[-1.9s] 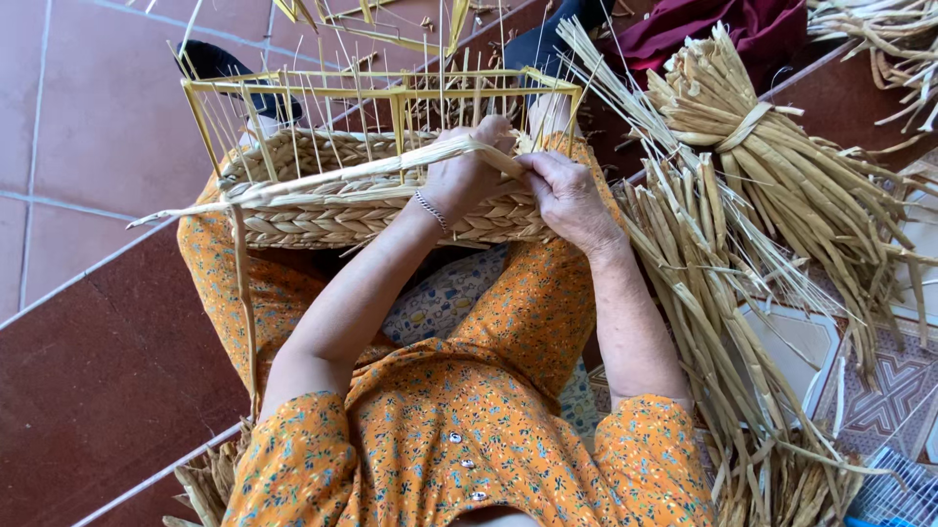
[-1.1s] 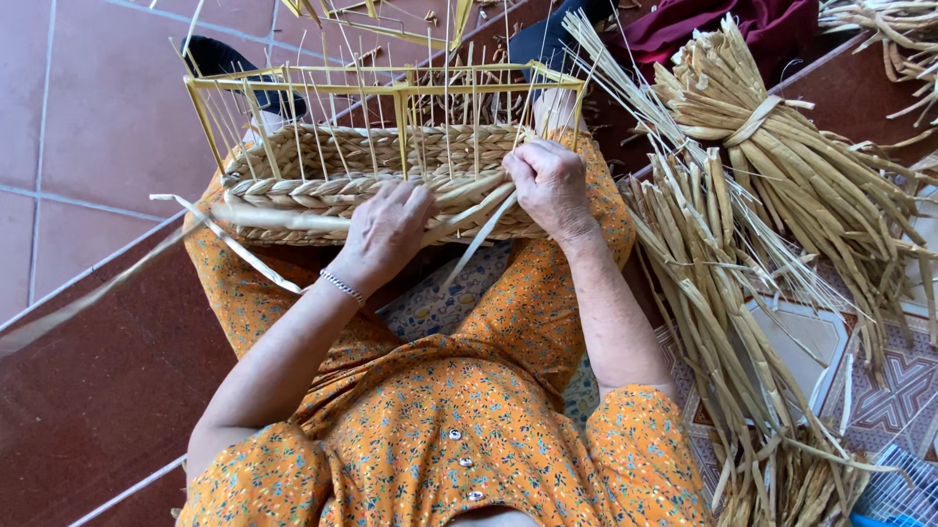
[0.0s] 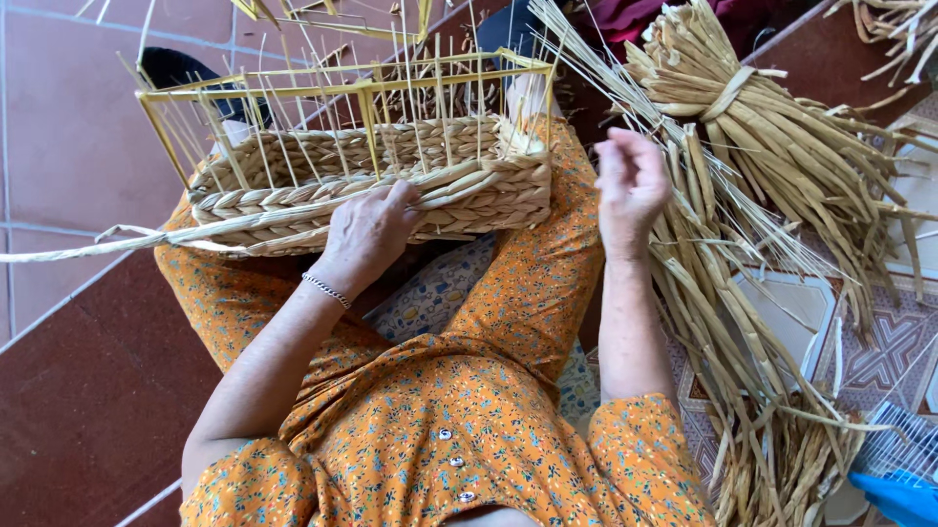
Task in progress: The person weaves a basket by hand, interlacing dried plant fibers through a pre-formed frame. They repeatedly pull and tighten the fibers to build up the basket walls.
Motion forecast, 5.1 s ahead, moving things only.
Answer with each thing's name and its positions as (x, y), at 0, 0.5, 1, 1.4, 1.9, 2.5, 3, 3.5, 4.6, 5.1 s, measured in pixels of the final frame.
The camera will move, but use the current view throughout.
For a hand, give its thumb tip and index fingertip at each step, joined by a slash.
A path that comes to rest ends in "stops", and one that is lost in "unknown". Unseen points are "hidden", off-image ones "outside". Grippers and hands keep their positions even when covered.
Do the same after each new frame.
woven basket on yellow frame: (363, 173) (365, 173) (368, 175) (374, 174) stops
long dried fiber strand: (234, 224) (231, 226) (235, 224) (225, 224) (260, 161) (399, 60) (270, 99) (237, 124) (216, 168) (221, 172)
long dried fiber strand: (278, 249) (277, 253) (280, 245) (279, 237) (220, 201) (213, 220) (246, 265) (253, 262) (180, 145) (372, 41)
left hand: (422, 217)/(407, 201) (422, 225)/(411, 203) (417, 213)/(403, 208) (415, 213)/(400, 209) (399, 150)/(411, 137) (452, 142)/(446, 140) (436, 199)/(458, 193) (403, 182)/(393, 159) (389, 189)/(390, 170) (410, 154)/(405, 122)
right hand: (605, 146)/(607, 136) (536, 136)/(528, 134) (508, 156)/(508, 155) (495, 162)/(489, 156) (470, 178)/(463, 158) (473, 171)/(471, 155) (474, 169)/(469, 156) (461, 175)/(468, 173) (451, 179)/(446, 168) (456, 171)/(453, 159)

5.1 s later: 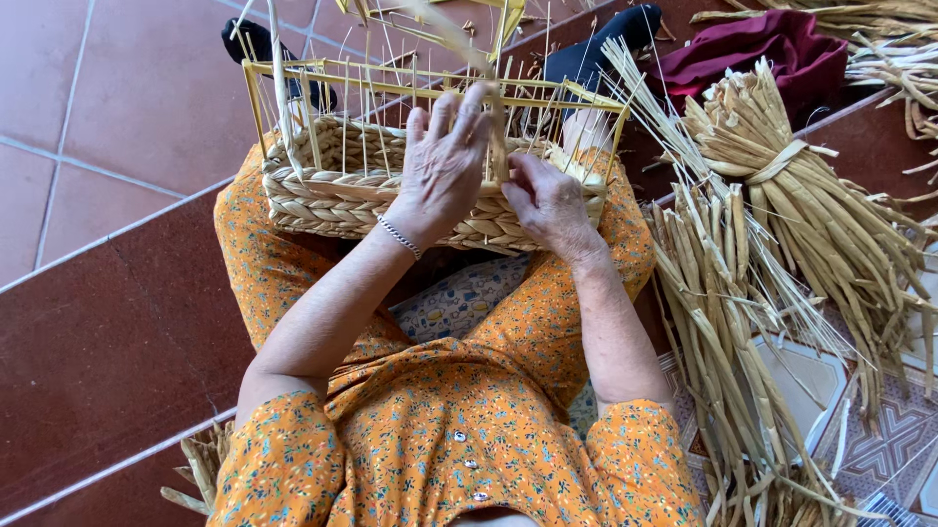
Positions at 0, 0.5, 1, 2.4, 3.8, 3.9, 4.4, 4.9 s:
long dried fiber strand: (289, 139) (301, 183) (307, 189) (374, 253) (312, 239) (315, 244) (321, 254) (327, 252)
long dried fiber strand: (462, 44) (443, 53) (363, 84) (369, 51) (292, 200) (302, 198) (296, 204) (305, 192)
left hand: (475, 158)/(478, 127) (499, 168)/(481, 171) (486, 187)/(501, 142) (453, 71)/(439, 49) (443, 195)/(441, 182) (443, 201)/(442, 191) (458, 185)/(437, 180) (438, 227)/(430, 211)
right hand: (510, 182)/(509, 170) (518, 172)/(519, 166) (505, 157)/(511, 161) (495, 173)/(502, 181) (491, 173)/(493, 171) (493, 168)/(497, 170) (495, 169)/(504, 172) (482, 156)/(480, 148)

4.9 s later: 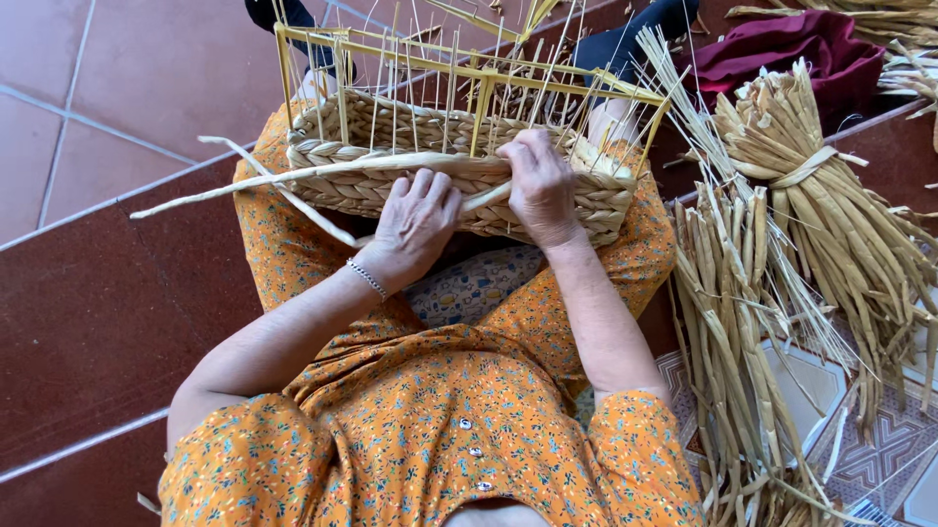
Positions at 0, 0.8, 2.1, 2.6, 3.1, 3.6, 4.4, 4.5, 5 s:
long dried fiber strand: (340, 234) (287, 165) (305, 226) (264, 200) (451, 48) (685, 48) (602, 95) (586, 103) (506, 110)
long dried fiber strand: (322, 171) (428, 64) (302, 118) (299, 143) (322, 206) (320, 238) (320, 262) (316, 261) (363, 255)
left hand: (454, 218)/(449, 201) (497, 151)/(487, 150) (407, 195)/(403, 193) (406, 180)/(407, 174) (483, 148)/(483, 148) (470, 149)/(485, 123) (447, 181)/(432, 172) (431, 171)/(421, 171) (401, 156)/(402, 152)
right hand: (506, 150)/(506, 142) (514, 174)/(507, 166) (495, 158)/(503, 160) (487, 176)/(484, 157) (501, 146)/(504, 134) (473, 162)/(488, 160) (492, 159)/(492, 149) (494, 164)/(493, 153) (602, 175)/(597, 168)

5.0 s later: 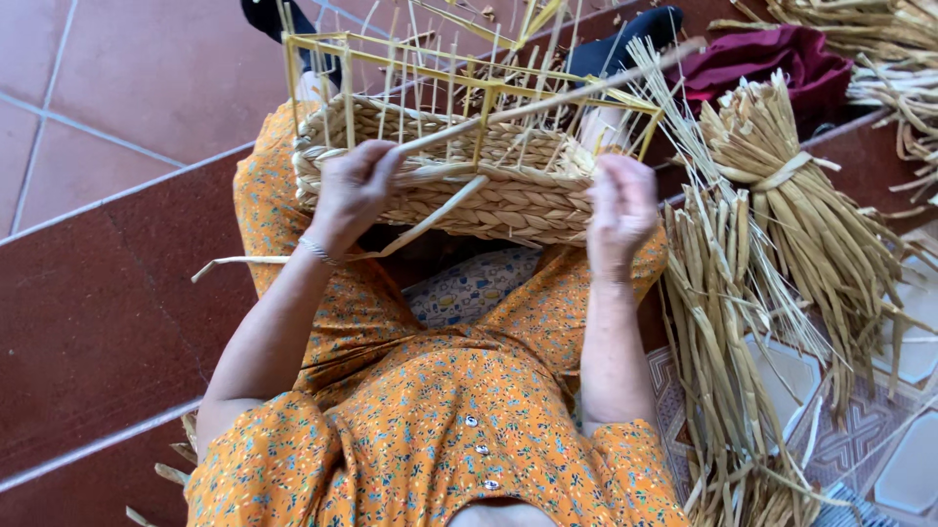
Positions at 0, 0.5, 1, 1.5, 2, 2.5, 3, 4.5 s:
woven basket on yellow frame: (462, 161) (455, 165) (467, 162) (466, 156) (475, 160) (481, 165) (480, 167) (494, 160)
long dried fiber strand: (506, 114) (454, 143) (345, 165) (253, 178) (331, 137) (347, 81) (291, 160) (360, 172)
long dried fiber strand: (359, 256) (359, 256) (359, 256) (347, 262) (193, 154) (241, 196) (327, 269) (338, 295)
left hand: (401, 159)/(402, 155) (371, 172)/(369, 166) (316, 172)/(307, 181) (193, 164)/(202, 169) (361, 224)/(360, 214) (458, 158)/(453, 161) (400, 182)/(388, 167) (461, 204)/(464, 175)
right hand: (600, 179)/(595, 172) (622, 195)/(630, 186) (625, 184)/(636, 178) (484, 208)/(478, 180) (478, 166)/(480, 158) (482, 162)/(476, 154) (460, 166)/(465, 164) (556, 219)/(555, 217)

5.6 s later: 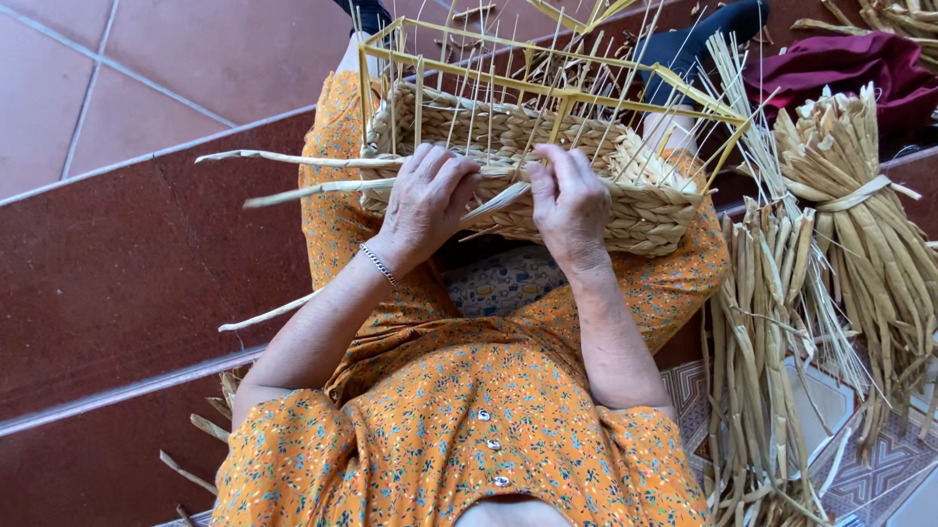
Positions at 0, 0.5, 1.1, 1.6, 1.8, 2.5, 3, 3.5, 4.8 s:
woven basket on yellow frame: (539, 155) (533, 155) (518, 154) (506, 153) (501, 153) (513, 149) stops
long dried fiber strand: (352, 161) (331, 167) (306, 172) (304, 177) (312, 177) stops
short dried fiber strand: (374, 184) (355, 184) (339, 186) (338, 187) (345, 231) stops
left hand: (478, 182)/(474, 172) (472, 189)/(465, 179) (472, 189)/(466, 174) (475, 197)/(466, 180) (451, 183)/(433, 162) (424, 150)/(419, 157) stops
right hand: (526, 166)/(536, 154) (502, 158)/(513, 140) (458, 120)/(456, 98) (446, 96)/(443, 92) (431, 125)/(434, 104) outside (421, 127)/(421, 123) outside (444, 93)/(445, 106)

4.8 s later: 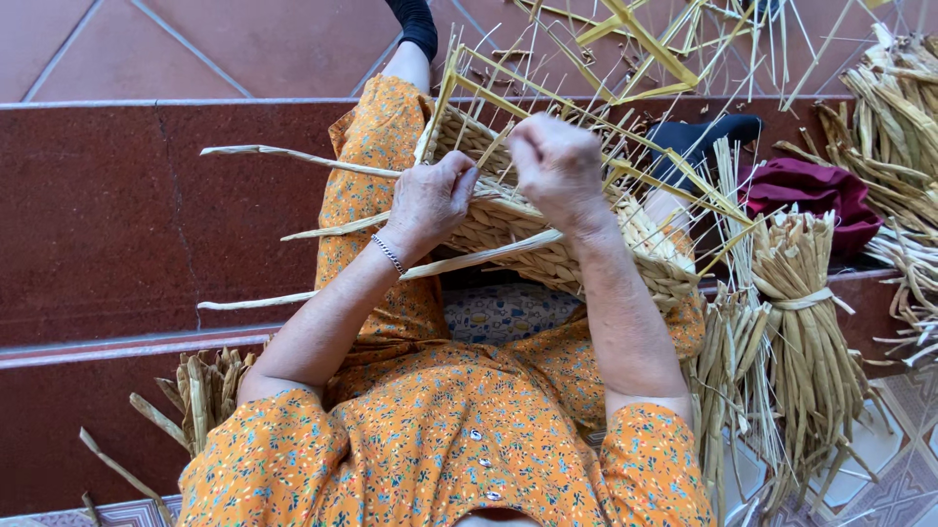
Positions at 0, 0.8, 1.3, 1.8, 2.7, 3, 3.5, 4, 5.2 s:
woven basket on yellow frame: (566, 193) (575, 190) (573, 195) (571, 194) (578, 197) (586, 199) stops
long dried fiber strand: (359, 168) (371, 167) (365, 174) (362, 175) (398, 159) (405, 160) (403, 158) (412, 91) (383, 214)
long dried fiber strand: (381, 280) (381, 280) (381, 280) (381, 280) (387, 273) (400, 273) (397, 277) (407, 152) (366, 174)
short dried fiber strand: (381, 218) (388, 215) (383, 221) (381, 222) (415, 180) (437, 191) (440, 188) (414, 203) (385, 250)
left hand: (476, 170)/(469, 172) (479, 172)/(471, 164) (478, 178)/(470, 172) (477, 180)/(470, 174) (536, 205)/(531, 198) (558, 223)/(552, 213) (502, 255)/(503, 235) (522, 216)/(532, 201) (485, 231)/(479, 204)
right hand: (523, 125)/(519, 136) (653, 110)/(655, 101) (570, 140)/(548, 131) (599, 76)/(579, 83) (566, 209)/(571, 203) (574, 226)/(583, 227) (568, 196)/(576, 182) (558, 211)/(560, 200) (547, 190)/(550, 178)

